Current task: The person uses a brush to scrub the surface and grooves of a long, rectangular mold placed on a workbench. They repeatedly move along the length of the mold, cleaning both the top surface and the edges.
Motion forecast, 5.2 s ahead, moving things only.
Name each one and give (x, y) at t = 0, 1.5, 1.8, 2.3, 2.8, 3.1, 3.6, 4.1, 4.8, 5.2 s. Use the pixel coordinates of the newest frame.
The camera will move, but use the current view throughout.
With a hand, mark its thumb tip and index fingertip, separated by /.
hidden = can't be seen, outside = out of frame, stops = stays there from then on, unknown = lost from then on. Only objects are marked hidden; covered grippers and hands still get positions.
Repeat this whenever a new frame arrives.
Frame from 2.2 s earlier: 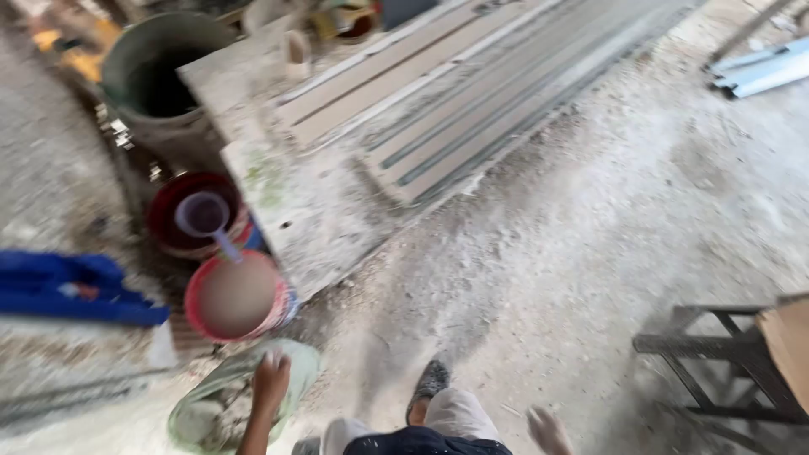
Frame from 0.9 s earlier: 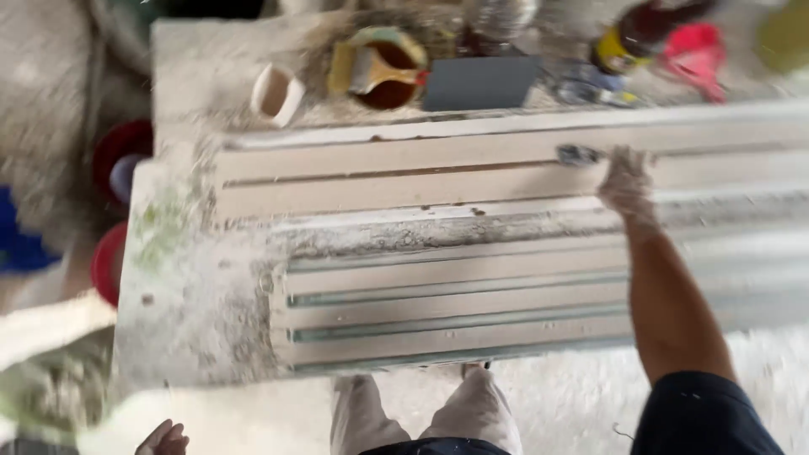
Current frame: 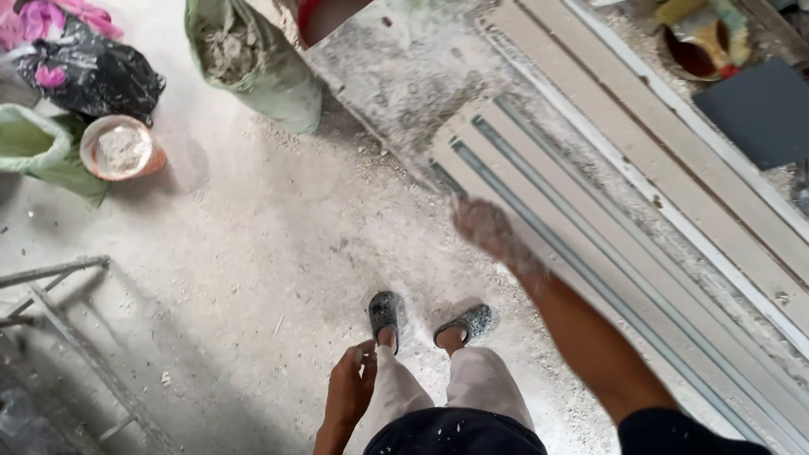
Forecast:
metal scraper with red handle: (456, 193) (692, 440) outside outside outside outside outside outside outside outside
left hand: (371, 355)/(370, 343) outside outside outside outside outside outside outside outside outside
right hand: (456, 207)/(459, 196) (699, 422)/(708, 433) outside outside outside outside outside outside outside outside

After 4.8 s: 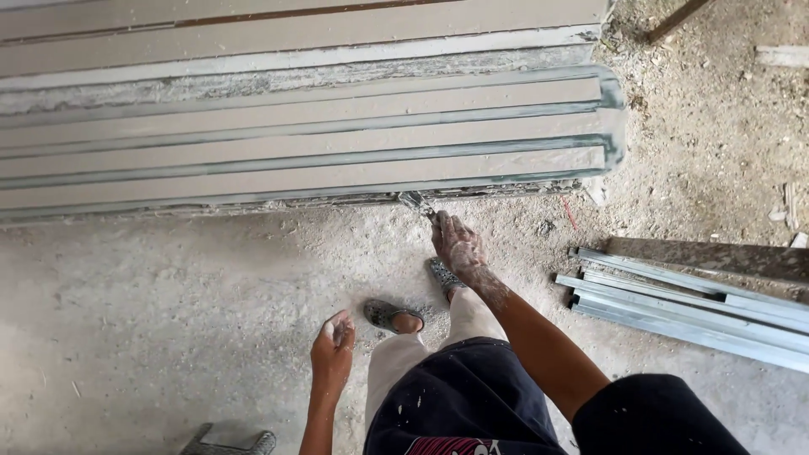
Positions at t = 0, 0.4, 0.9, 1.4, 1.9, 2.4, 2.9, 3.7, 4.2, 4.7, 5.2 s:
metal scraper with red handle: (427, 212) (543, 212) (572, 207) (593, 208) (557, 249) (646, 183) (626, 189) (680, 60) (632, 180) (627, 124) (639, 141)
left hand: (350, 324)/(346, 315) (357, 314)/(351, 303) (392, 296)/(384, 288) (412, 287)/(404, 280) (371, 300)/(364, 293) (375, 300)/(367, 293) (386, 295)/(378, 290) (380, 294)/(373, 289) (371, 315)/(366, 314) (379, 301)/(372, 296) (377, 299)/(368, 297)
right hand: (434, 227)/(441, 214) (560, 241)/(553, 215) (585, 219)/(583, 207) (607, 204)/(593, 200) (567, 245)/(555, 252) (641, 198)/(648, 179) (628, 208)/(624, 195) (683, 61)/(673, 56) (631, 191)/(630, 173) (628, 134)/(617, 124) (639, 153)/(635, 141)

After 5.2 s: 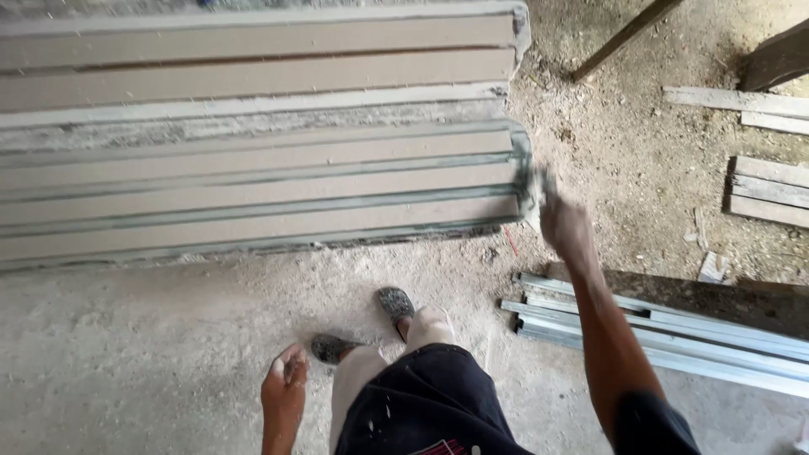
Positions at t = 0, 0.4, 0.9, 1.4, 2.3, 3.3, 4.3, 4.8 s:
metal scraper with red handle: (549, 190) (562, 142) (511, 201) (548, 196) (552, 190) (578, 201) (357, 114) (102, 132)
left hand: (301, 354)/(295, 350) (308, 361)/(305, 351) (309, 354)/(306, 348) (295, 373)/(291, 364) (293, 368)/(290, 360) (283, 368)/(283, 362) (243, 421)/(240, 417) (99, 427)/(103, 422)
right hand: (548, 201)/(546, 188) (555, 156)/(555, 146) (525, 197)/(514, 192) (555, 203)/(543, 201) (552, 187)/(551, 204) (575, 206)/(574, 204) (361, 122)/(361, 119) (109, 138)/(110, 130)

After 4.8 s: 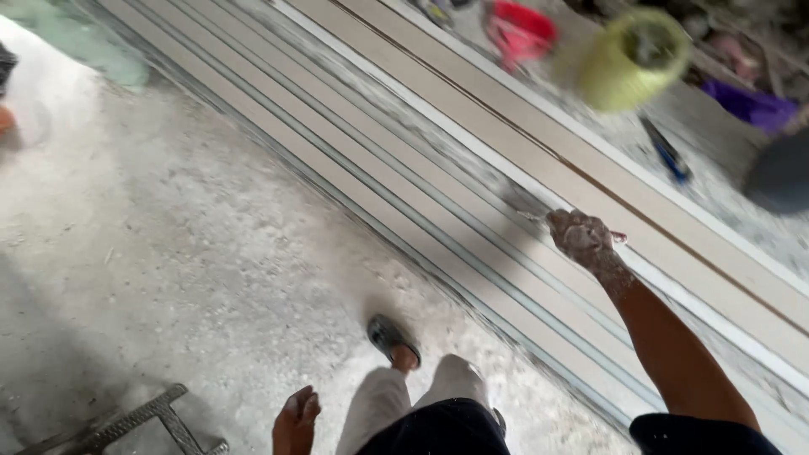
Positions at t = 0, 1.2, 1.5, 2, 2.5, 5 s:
metal scraper with red handle: (551, 219) outside outside outside outside (369, 237)
long green mold with three plaster-filled channels: (404, 202) (404, 202) (404, 202) (404, 202) (404, 202) (381, 194)
left hand: (313, 397)/(309, 388) (48, 170)/(57, 177) outside/(7, 133) outside outside unknown
right hand: (556, 229)/(556, 221) outside outside outside outside (400, 237)/(385, 235)

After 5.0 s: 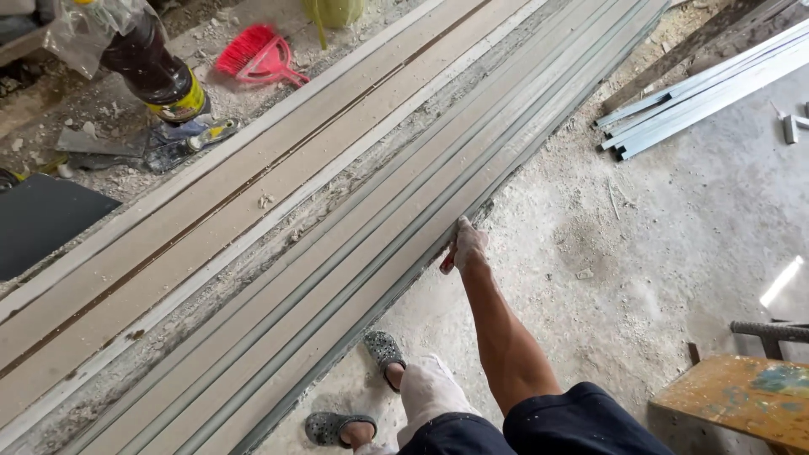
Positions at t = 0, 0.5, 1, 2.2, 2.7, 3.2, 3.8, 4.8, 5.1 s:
metal scraper with red handle: (458, 246) (468, 268) (497, 251) (132, 383) outside outside outside outside outside
long green mold with three plaster-filled channels: (392, 240) (392, 252) (406, 267) (293, 355) stops
right hand: (463, 216)/(459, 230) (464, 247)/(457, 259) (488, 232)/(487, 242) (139, 364)/(113, 394) outside outside outside outside outside

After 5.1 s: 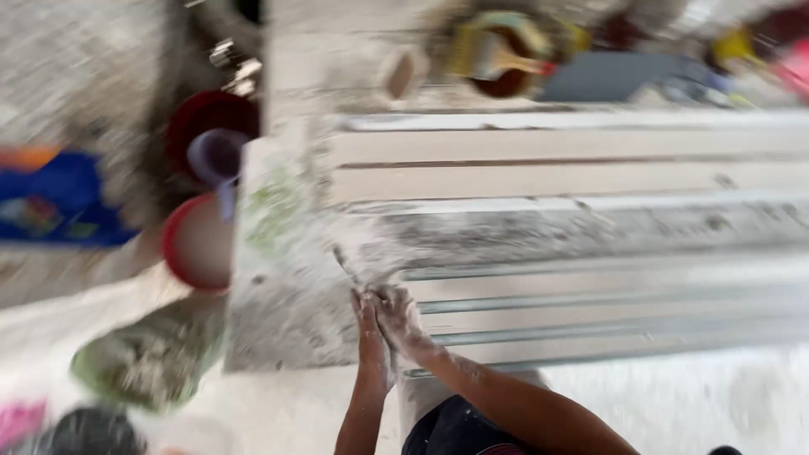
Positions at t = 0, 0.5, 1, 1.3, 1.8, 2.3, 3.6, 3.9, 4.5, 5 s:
metal scraper with red handle: (354, 278) (602, 243) (700, 230) (765, 227) outside outside outside outside outside outside
left hand: (363, 303)/(363, 287) (579, 262)/(586, 241) (681, 234)/(694, 224) (747, 234)/(760, 222) outside outside outside outside outside outside
right hand: (369, 296)/(369, 292) (607, 315)/(603, 292) (754, 406)/(739, 390) (794, 407)/(778, 394) outside outside outside outside outside outside

